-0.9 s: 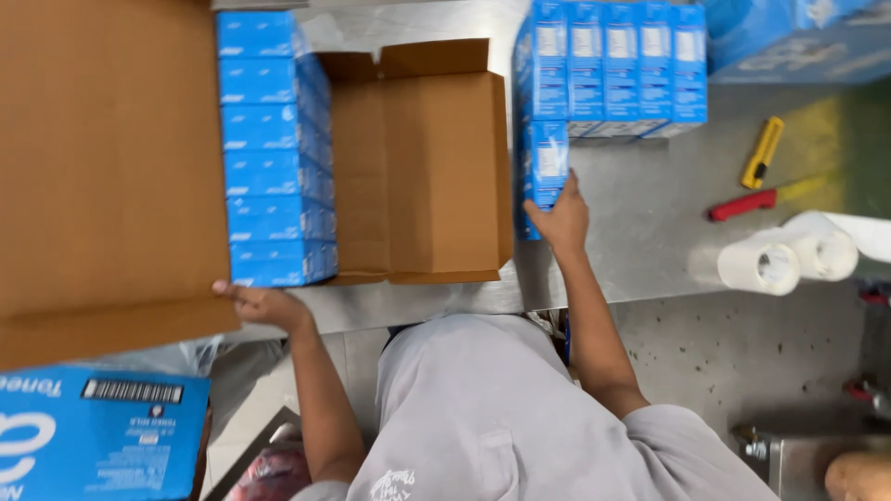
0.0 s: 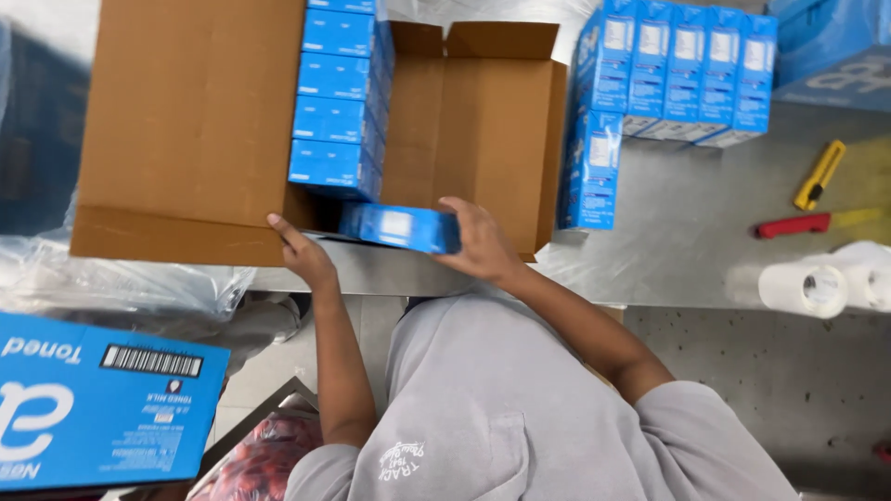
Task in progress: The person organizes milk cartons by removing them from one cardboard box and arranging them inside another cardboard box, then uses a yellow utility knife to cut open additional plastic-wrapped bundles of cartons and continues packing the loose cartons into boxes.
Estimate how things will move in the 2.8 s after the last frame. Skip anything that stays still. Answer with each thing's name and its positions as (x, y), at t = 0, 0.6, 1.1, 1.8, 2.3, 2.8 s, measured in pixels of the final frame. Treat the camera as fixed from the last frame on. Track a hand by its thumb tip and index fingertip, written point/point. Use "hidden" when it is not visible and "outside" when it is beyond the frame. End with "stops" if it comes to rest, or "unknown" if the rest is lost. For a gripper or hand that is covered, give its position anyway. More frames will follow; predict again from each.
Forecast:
blue milk carton: (400, 227) (652, 244) (637, 185) (634, 168) stops
blue milk carton: (333, 166) (333, 166) (333, 166) (333, 166) (401, 197) (641, 269)
left hand: (275, 219)/(290, 213) (273, 221)/(272, 211) (271, 221)/(288, 224) (273, 210)/(274, 201) (263, 220)/(265, 215) (262, 223)/(259, 215)
right hand: (434, 253)/(441, 212) (681, 258)/(707, 236) (654, 185)/(650, 174) (401, 192)/(396, 140) (435, 227)/(449, 187) (685, 275)/(701, 262)

